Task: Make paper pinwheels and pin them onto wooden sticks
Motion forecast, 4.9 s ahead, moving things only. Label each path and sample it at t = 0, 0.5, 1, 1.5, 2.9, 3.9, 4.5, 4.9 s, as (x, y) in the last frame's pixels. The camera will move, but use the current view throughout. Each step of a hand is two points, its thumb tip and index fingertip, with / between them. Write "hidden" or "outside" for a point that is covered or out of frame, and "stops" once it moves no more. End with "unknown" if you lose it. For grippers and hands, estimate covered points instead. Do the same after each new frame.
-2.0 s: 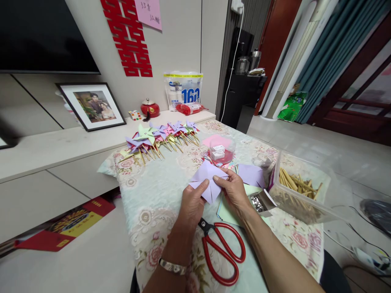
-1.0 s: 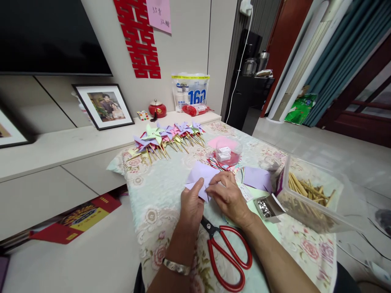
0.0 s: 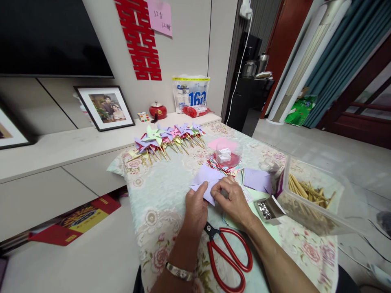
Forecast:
lavender paper pinwheel sheet: (208, 181) (206, 181) (208, 181) (212, 180) (213, 181) (219, 192) (220, 188) (218, 188)
left hand: (209, 181)/(207, 179) (209, 181)/(205, 177) (211, 182)/(208, 182) (215, 184)/(213, 184) (216, 185)/(215, 188) (219, 194)/(216, 200) (224, 192)/(222, 187) (223, 189)/(220, 185)
right hand: (213, 190)/(215, 196) (213, 194)/(208, 197) (214, 189)/(214, 196) (217, 186)/(219, 194) (218, 186)/(221, 193) (220, 194)/(221, 167) (222, 188)/(224, 167) (220, 188)/(222, 171)

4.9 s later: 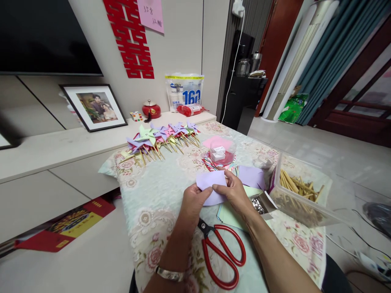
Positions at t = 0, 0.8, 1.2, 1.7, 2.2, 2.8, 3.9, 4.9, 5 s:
lavender paper pinwheel sheet: (212, 186) (202, 182) (203, 184) (204, 184) (206, 184) (206, 185) (207, 186) (213, 197) (214, 197)
left hand: (216, 187)/(214, 182) (202, 182)/(199, 182) (206, 185)/(204, 181) (209, 187)/(207, 184) (210, 189)/(209, 186) (212, 189)/(208, 187) (212, 190)/(210, 189) (215, 202)/(216, 198) (215, 204)/(216, 200)
right hand: (214, 186)/(216, 169) (214, 188)/(209, 182) (214, 191)/(206, 194) (212, 191)/(211, 195) (212, 191)/(214, 195) (215, 192)/(217, 196) (215, 192)/(216, 197) (215, 197)/(210, 174) (215, 200)/(209, 176)

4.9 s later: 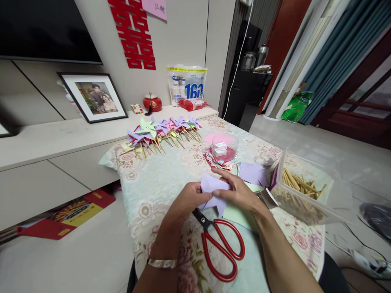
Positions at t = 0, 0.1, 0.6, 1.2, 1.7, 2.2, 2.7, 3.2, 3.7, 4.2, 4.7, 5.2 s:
lavender paper pinwheel sheet: (214, 192) (214, 192) (214, 194) (215, 188) (212, 180) (209, 180) (204, 179) (204, 182) stops
left hand: (216, 197)/(217, 193) (216, 199)/(217, 195) (212, 200)/(215, 197) (214, 186)/(211, 184) (217, 181)/(214, 177) (211, 181)/(210, 176) (204, 180)/(204, 177) (208, 182)/(207, 180) (206, 181)/(205, 178) (208, 183)/(207, 180) stops
right hand: (216, 192)/(212, 169) (216, 195)/(210, 171) (220, 197)/(209, 174) (218, 190)/(214, 167) (215, 180)/(219, 160) (217, 177)/(217, 162) (216, 185)/(210, 184) (213, 190)/(208, 191) (217, 187)/(211, 187) (215, 190)/(210, 191) (214, 193)/(206, 196) (211, 191)/(211, 195)

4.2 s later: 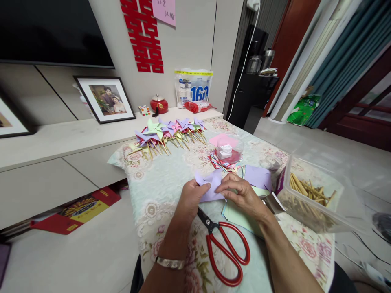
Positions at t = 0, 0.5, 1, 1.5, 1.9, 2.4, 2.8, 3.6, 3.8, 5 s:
lavender paper pinwheel sheet: (211, 185) (212, 186) (211, 185) (212, 185) (212, 185) (212, 186) (212, 186) (213, 186) (212, 187) (218, 196)
left hand: (214, 185)/(212, 182) (215, 187)/(213, 185) (215, 187)/(214, 184) (215, 187)/(214, 188) (216, 187)/(216, 186) (215, 187)/(215, 185) (215, 188)/(214, 186) (216, 188)/(216, 187) (216, 188)/(215, 187) (220, 199)/(221, 196)
right hand: (221, 193)/(215, 193) (220, 195)/(211, 198) (216, 193)/(216, 197) (216, 190)/(219, 193) (218, 189)/(222, 193) (219, 190)/(221, 193) (221, 190)/(222, 194) (221, 189)/(223, 193) (220, 190)/(222, 193) (228, 184)/(225, 165)

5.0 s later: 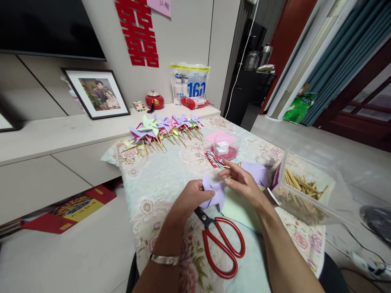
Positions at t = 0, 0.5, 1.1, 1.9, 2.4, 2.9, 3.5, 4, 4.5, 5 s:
lavender paper pinwheel sheet: (214, 192) (217, 194) (217, 189) (214, 179) (213, 182) (213, 182) (210, 182) (206, 180) (206, 181) (207, 182)
left hand: (217, 195)/(217, 192) (218, 198)/(219, 194) (218, 189)/(216, 186) (215, 180)/(212, 182) (214, 184)/(212, 186) (217, 184)/(216, 179) (213, 182)/(213, 176) (207, 180)/(207, 173) (209, 181)/(209, 177) (212, 183)/(212, 180)
right hand: (225, 180)/(222, 161) (221, 197)/(211, 173) (220, 193)/(214, 167) (216, 182)/(217, 163) (216, 184)/(216, 163) (215, 183)/(216, 163) (216, 183)/(217, 167) (218, 188)/(212, 182) (216, 190)/(212, 188) (213, 189)/(215, 192)

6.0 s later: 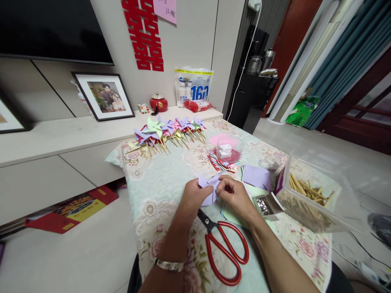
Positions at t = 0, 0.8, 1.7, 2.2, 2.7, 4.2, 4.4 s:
right hand: (219, 192)/(220, 194) (219, 191)/(218, 193) (220, 191)/(220, 194) (231, 179)/(231, 179) (271, 204)/(270, 213) (273, 206)/(264, 208) (264, 204)/(262, 210)

